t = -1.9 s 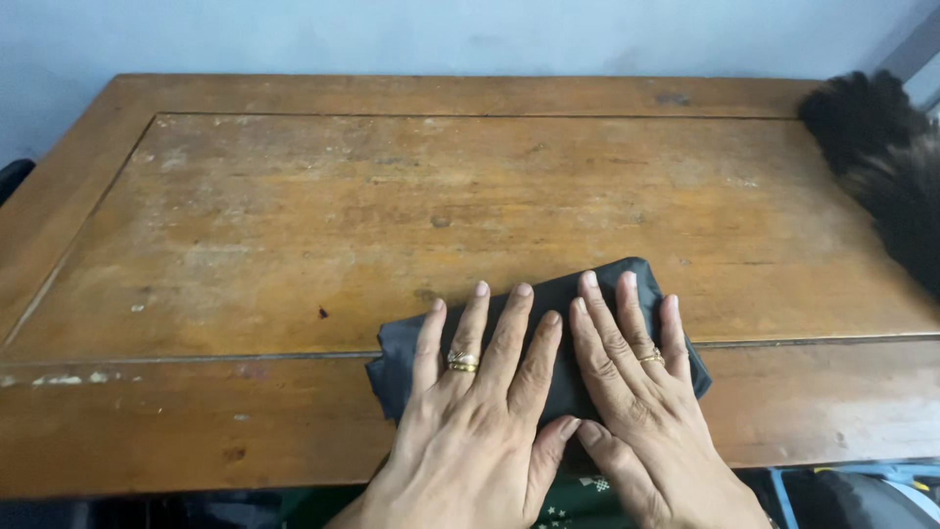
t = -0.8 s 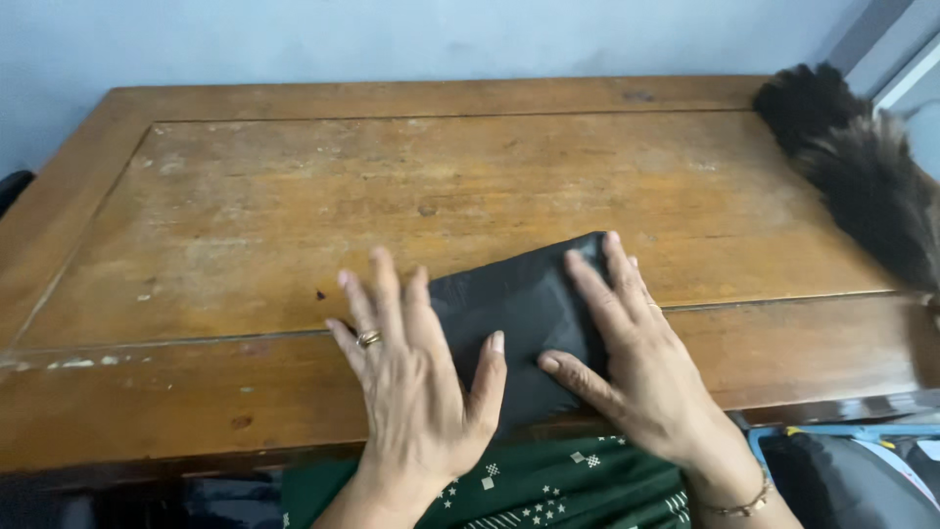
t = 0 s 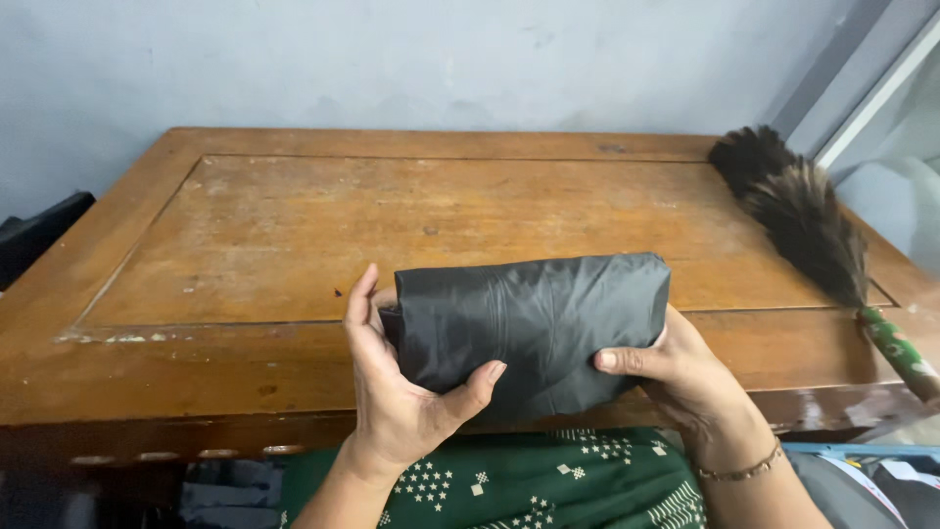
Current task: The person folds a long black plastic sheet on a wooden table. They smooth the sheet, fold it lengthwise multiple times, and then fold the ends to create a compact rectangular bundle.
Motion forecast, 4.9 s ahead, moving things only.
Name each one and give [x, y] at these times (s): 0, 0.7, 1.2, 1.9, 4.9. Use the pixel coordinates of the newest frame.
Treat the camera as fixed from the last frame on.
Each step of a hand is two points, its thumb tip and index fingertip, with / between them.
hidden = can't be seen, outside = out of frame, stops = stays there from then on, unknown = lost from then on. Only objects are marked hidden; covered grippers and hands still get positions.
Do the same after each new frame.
black plastic sheet: [529, 335] [520, 366] [475, 320] [512, 329] [374, 234]
left hand: [496, 374]/[369, 276] [463, 394]/[396, 309] [388, 273]/[334, 263] [429, 341]/[400, 315] [204, 342]/[79, 157]
right hand: [599, 364]/[594, 305] [572, 404]/[614, 326] [538, 328]/[613, 245] [633, 261]/[633, 261] [619, 325]/[602, 323]

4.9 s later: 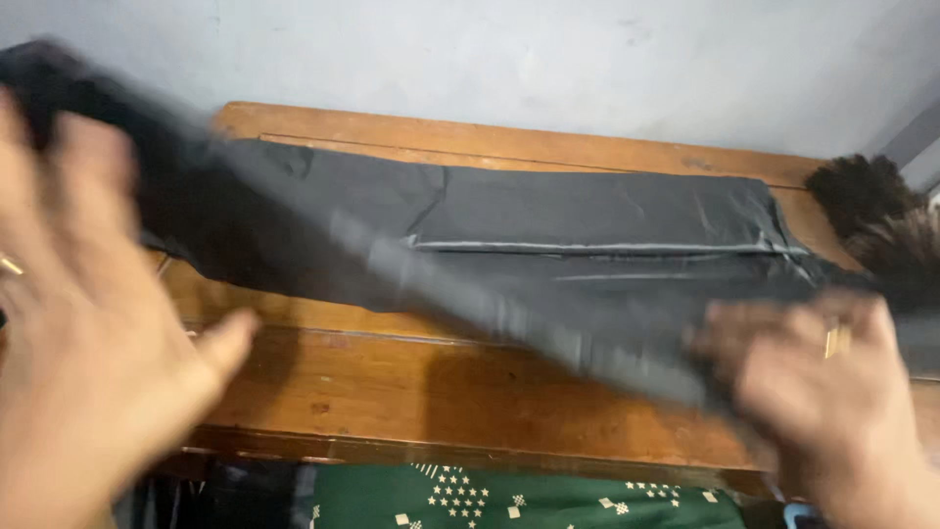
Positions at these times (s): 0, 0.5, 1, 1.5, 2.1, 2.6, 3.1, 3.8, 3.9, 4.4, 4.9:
black plastic sheet: [477, 264] [493, 327] [487, 334] [482, 333] [484, 314] [484, 311] stops
left hand: [279, 361]/[179, 164] [329, 516]/[370, 398] outside/[301, 418] outside/[243, 369] [66, 355]/[92, 347] [182, 362]/[104, 329] [166, 325]/[128, 305] [451, 321]/[420, 331] [450, 320]/[425, 323] [449, 322]/[452, 293] [457, 331]/[443, 303]
right hand: [748, 399]/[717, 387] [742, 518]/[688, 438] [834, 507]/[767, 473] [858, 394]/[844, 367] [773, 368]/[785, 389] [724, 357]/[729, 336] [714, 369]/[777, 363] [765, 356]/[761, 298] [809, 354]/[794, 350] [814, 323]/[834, 341] [681, 357]/[690, 363]

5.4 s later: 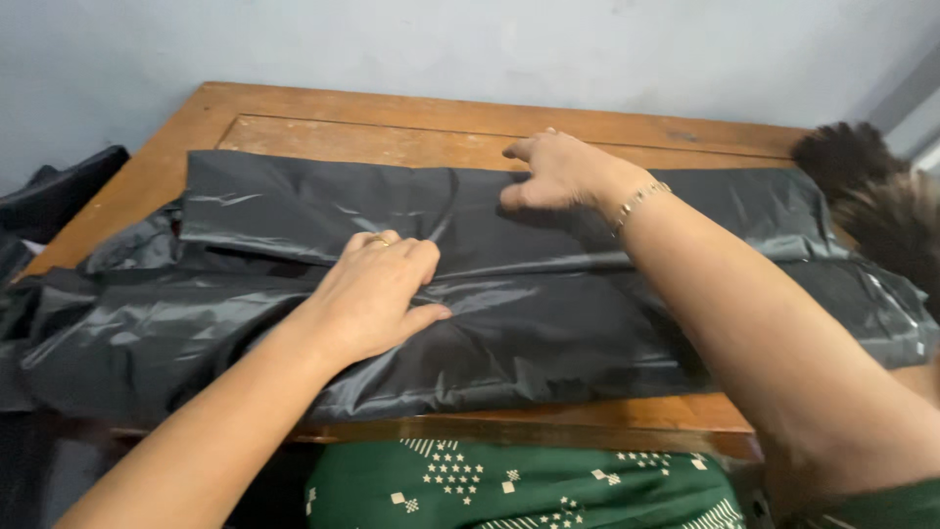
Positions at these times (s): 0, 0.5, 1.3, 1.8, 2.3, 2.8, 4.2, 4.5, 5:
black plastic sheet: [463, 287] [459, 279] [445, 350] [434, 356] [430, 358] [421, 345] [457, 326] stops
left hand: [442, 324]/[421, 293] [438, 304]/[426, 309] [414, 353]/[441, 369] [169, 344]/[165, 296] [0, 377]/outside [140, 394]/[197, 325] [114, 410]/[137, 343] [123, 405]/[135, 350] [102, 392]/[113, 331]
right hand: [501, 212]/[508, 165] [518, 198]/[513, 163] [556, 404]/[553, 413] [548, 412]/[539, 413] [548, 408]/[536, 409] [589, 395]/[536, 352] [784, 397]/[792, 332] [808, 409]/[796, 325] [824, 346]/[800, 324]

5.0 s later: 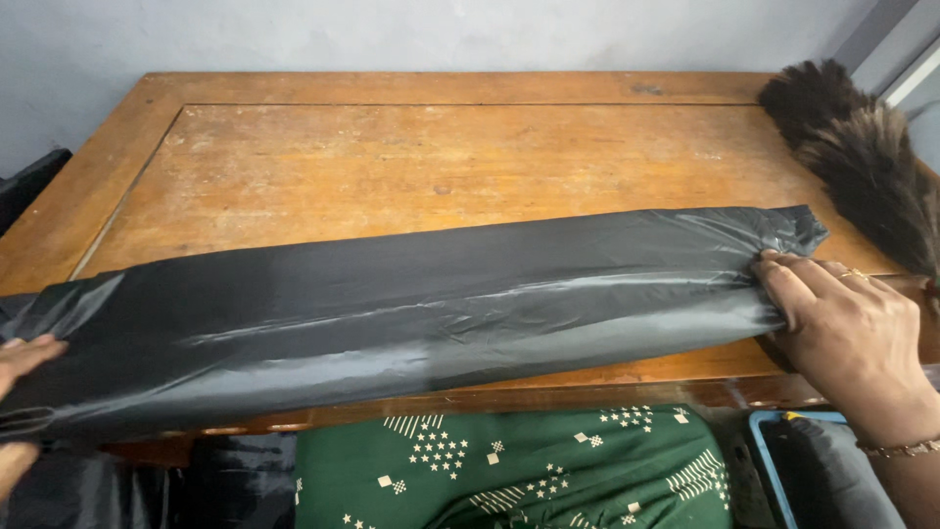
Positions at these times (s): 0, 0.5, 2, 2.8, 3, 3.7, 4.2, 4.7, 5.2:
black plastic sheet: [419, 312] [439, 311] [443, 291] [437, 283] [433, 276] [414, 265] [400, 264] [404, 265] [409, 260]
left hand: [59, 410]/[64, 347] [287, 503]/[188, 238] [415, 388]/[423, 243] [263, 368]/[288, 235] [236, 354]/[234, 217] [241, 358]/[259, 233] [235, 355]/[266, 238] [236, 354]/[270, 262] [165, 342]/[169, 258]
right hand: [788, 299]/[764, 279] [781, 343]/[763, 279] [562, 343]/[509, 269] [558, 330]/[503, 290] [578, 295]/[499, 252] [569, 294]/[492, 249] [560, 264]/[494, 233] [675, 260]/[627, 210] [706, 261]/[676, 216]

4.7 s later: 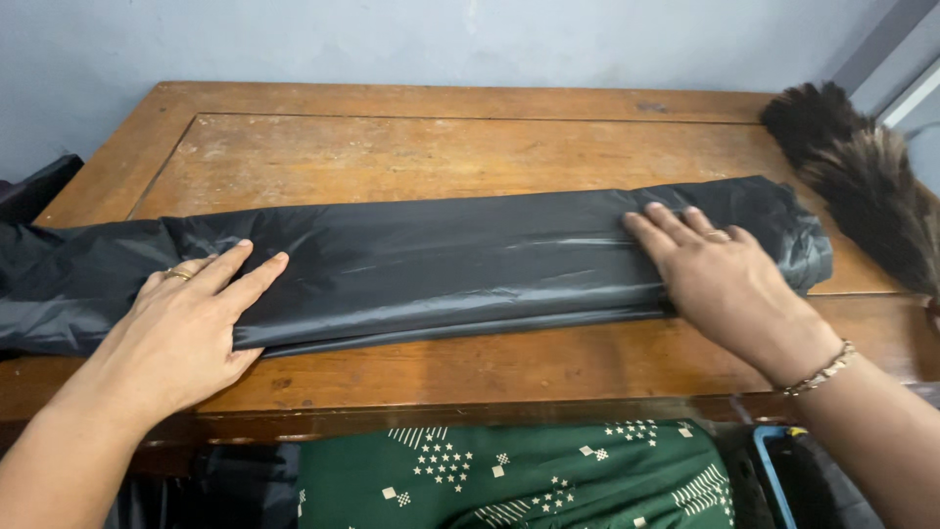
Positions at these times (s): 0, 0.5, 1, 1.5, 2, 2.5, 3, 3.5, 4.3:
black plastic sheet: [414, 273] [419, 268] [429, 268] [403, 253] [378, 258] [382, 260] [386, 260] [406, 261] [416, 277]
left hand: [244, 359]/[280, 267] [172, 346]/[179, 262] unknown
right hand: [681, 272]/[634, 222] [711, 273]/[682, 229] [707, 283]/[679, 228] [704, 279]/[678, 232] [772, 240]/[775, 150] [628, 247]/[664, 202] [695, 228]/[748, 205] [561, 294]/[589, 228] [570, 303]/[585, 233]

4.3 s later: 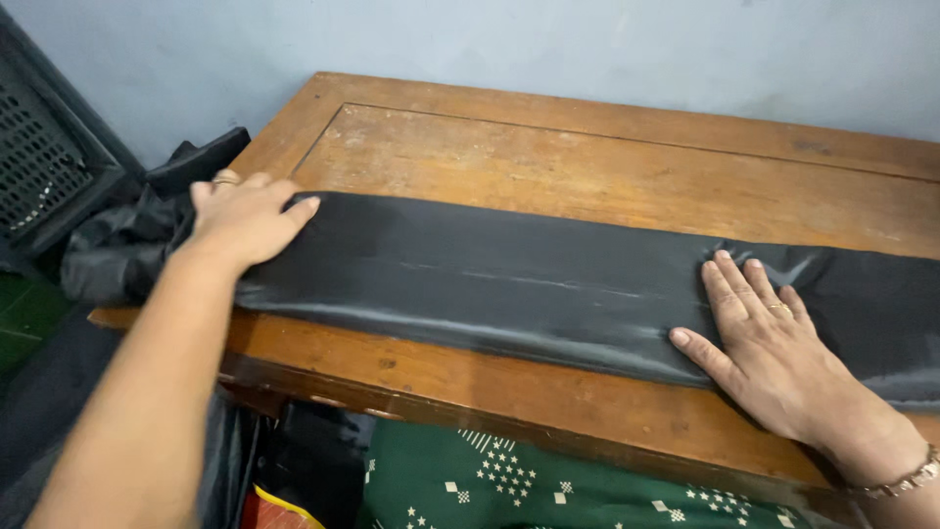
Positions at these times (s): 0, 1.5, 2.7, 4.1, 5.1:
black plastic sheet: [521, 287] [517, 294] [508, 295] [522, 299] [499, 295]
left hand: [322, 208]/[301, 203] outside/[58, 329] [152, 307]/[166, 320] [468, 280]/[411, 189] [104, 249]/[80, 256]

